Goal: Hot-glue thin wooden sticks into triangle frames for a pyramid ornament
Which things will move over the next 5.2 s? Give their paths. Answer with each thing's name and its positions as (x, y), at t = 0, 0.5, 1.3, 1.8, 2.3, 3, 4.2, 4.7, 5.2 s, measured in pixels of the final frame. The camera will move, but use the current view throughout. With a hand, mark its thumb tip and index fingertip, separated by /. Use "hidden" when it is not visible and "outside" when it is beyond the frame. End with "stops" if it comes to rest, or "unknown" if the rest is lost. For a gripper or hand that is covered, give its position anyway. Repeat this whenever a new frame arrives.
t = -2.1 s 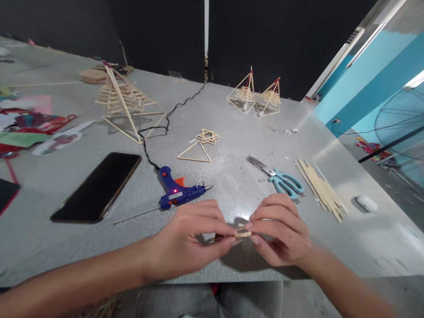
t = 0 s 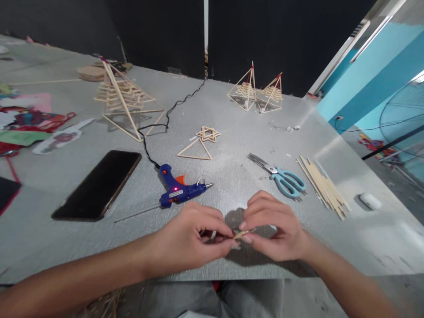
wooden stick triangle frame: (240, 236) (235, 244) (233, 238) (231, 237) (232, 239) (237, 240) (211, 187) (167, 109) (131, 98)
left hand: (235, 241)/(236, 250) (239, 243)/(234, 254) (237, 230)/(230, 251) (238, 225)/(223, 250) (240, 229)/(235, 247) (241, 233)/(236, 245) (210, 169)/(214, 176) (161, 111)/(162, 117) (123, 92)/(130, 103)
right hand: (244, 237)/(242, 232) (244, 233)/(239, 231) (242, 236)/(240, 235) (240, 234)/(239, 232) (238, 238)/(240, 235) (260, 214)/(245, 193) (268, 222)/(253, 229) unknown

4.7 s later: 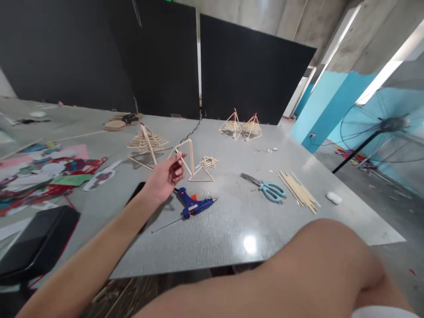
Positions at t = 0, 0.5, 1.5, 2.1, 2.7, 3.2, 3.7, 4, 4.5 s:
wooden stick triangle frame: (186, 154) (163, 149) (140, 150) (205, 186) (220, 189) (220, 197) (208, 202) (206, 203) (209, 206)
blue hot glue gun: (192, 205) (192, 205) (204, 152) (260, 148) (261, 191) (266, 180) (255, 200) (257, 191) (251, 205)
left hand: (183, 156)/(183, 159) (159, 146)/(162, 152) (140, 140)/(140, 149) (199, 179)/(202, 185) (215, 192)/(215, 203) (214, 189)/(216, 197) (217, 193)/(220, 202) (215, 194)/(220, 205) (217, 192)/(216, 207)

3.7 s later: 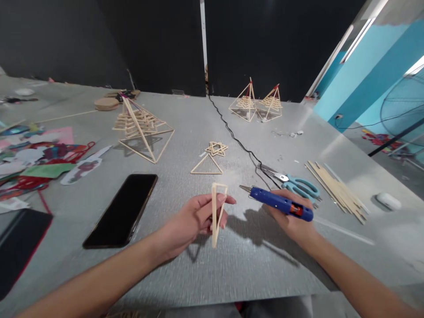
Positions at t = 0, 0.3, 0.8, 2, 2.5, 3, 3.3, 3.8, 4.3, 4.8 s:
wooden stick triangle frame: (218, 208) (214, 207) (219, 214) (247, 219) (247, 218) (247, 217) (246, 216) (246, 216) (248, 220) (248, 220)
blue hot glue gun: (284, 204) (285, 191) (277, 210) (279, 216) (278, 215) (279, 215) (279, 215) (279, 214) (280, 216) (281, 217)
left hand: (231, 196)/(234, 206) (228, 197)/(235, 208) (232, 196)/(230, 213) (235, 198)/(232, 218) stops
right hand: (267, 203)/(268, 202) (262, 194)/(268, 195) (266, 209)/(264, 207) (270, 217)/(265, 210) stops

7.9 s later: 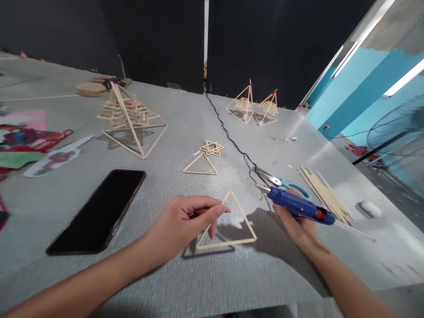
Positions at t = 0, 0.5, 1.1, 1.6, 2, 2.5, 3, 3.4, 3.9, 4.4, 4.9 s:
wooden stick triangle frame: (228, 227) (224, 228) (224, 230) (224, 231) (231, 238) (229, 243) (197, 218) (196, 219) (197, 221) (226, 242) (222, 237)
blue hot glue gun: hidden (284, 225) (285, 224) (283, 226) (299, 220) (284, 211) (279, 214) (280, 215) (280, 217) (277, 221) (278, 223)
left hand: (228, 208)/(226, 221) (229, 214)/(227, 229) (231, 218)/(229, 234) (229, 216)/(227, 235) (227, 211)/(229, 227) (227, 207)/(228, 225) (229, 204)/(231, 223) (229, 205)/(230, 226) (232, 205)/(232, 226) (236, 213)/(231, 230) (236, 210)/(231, 227)

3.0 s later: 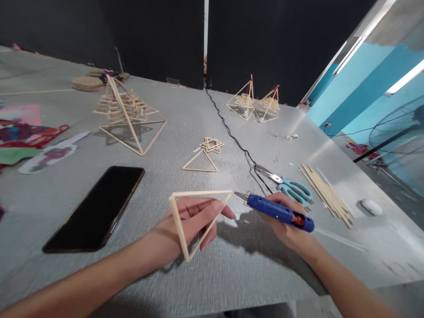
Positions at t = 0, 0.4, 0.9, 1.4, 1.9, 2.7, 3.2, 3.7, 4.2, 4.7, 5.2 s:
wooden stick triangle frame: (197, 216) (196, 217) (197, 219) (227, 241) (223, 235) (225, 240) (243, 245) (229, 229) (223, 232) stops
blue hot glue gun: (281, 212) (281, 213) (282, 215) (279, 219) (280, 221) (278, 219) (276, 221) (300, 204) (284, 225) stops
left hand: (230, 202)/(232, 221) (230, 203)/(231, 224) (233, 203)/(233, 225) (237, 211)/(232, 228) (237, 208)/(232, 225) (241, 211)/(231, 228) (242, 212)/(231, 231) (238, 213)/(225, 229) (241, 218)/(222, 233) stops
right hand: (262, 208)/(264, 212) (262, 210)/(263, 211) (262, 212)/(263, 212) (266, 216)/(262, 213) (266, 218)/(260, 213) (267, 215)/(261, 212) (261, 218)/(258, 213) (273, 201)/(275, 203) (269, 221)/(266, 213) stops

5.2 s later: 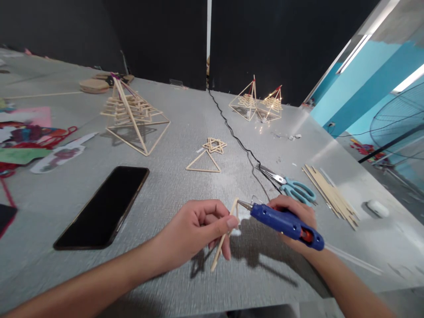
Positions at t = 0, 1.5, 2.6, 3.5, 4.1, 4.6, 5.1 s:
wooden stick triangle frame: (225, 233) (242, 234) (212, 194) (235, 201) (242, 228) (252, 201) (239, 196)
blue hot glue gun: (288, 225) (316, 190) (303, 191) (289, 192) (279, 193) (292, 184) (285, 190)
left hand: (246, 221)/(227, 235) (238, 205)/(230, 222) (224, 192)/(217, 204) (229, 194)/(225, 208) (240, 213)/(235, 227) (248, 229)/(250, 219) (240, 203)/(237, 212)
right hand: (273, 221)/(268, 213) (285, 184)/(291, 203) (273, 189)/(283, 206) unknown

